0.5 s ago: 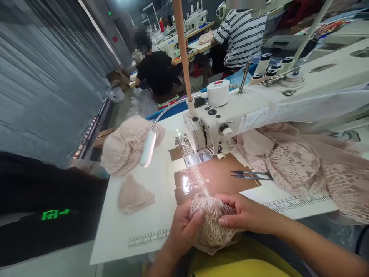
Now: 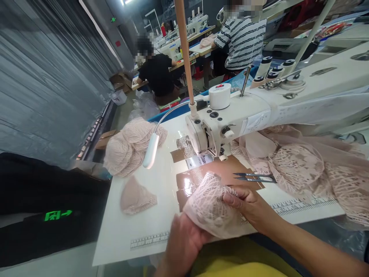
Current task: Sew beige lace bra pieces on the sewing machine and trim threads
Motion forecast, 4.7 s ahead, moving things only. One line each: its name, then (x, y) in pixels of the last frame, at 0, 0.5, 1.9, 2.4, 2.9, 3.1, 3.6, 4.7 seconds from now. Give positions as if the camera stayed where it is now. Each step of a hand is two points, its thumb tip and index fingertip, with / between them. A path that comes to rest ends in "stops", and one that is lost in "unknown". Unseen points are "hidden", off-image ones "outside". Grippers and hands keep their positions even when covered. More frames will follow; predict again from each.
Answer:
beige lace bra cup: (212, 206) (204, 212) (212, 234) (219, 233) (177, 193) (184, 182) (199, 184) (192, 173)
left hand: (181, 206)/(202, 198) (207, 241)/(206, 251) (200, 216)/(200, 221) (208, 219)/(205, 215) (169, 181)/(167, 188) (187, 172)/(188, 178) (210, 178)/(212, 184) (200, 165)/(207, 161)
right hand: (220, 197)/(226, 209) (217, 193)/(218, 199) (204, 213)/(203, 208) (208, 210)/(217, 217) (221, 181)/(220, 183) (223, 172)/(220, 175) (218, 176)/(213, 180) (219, 169)/(206, 166)

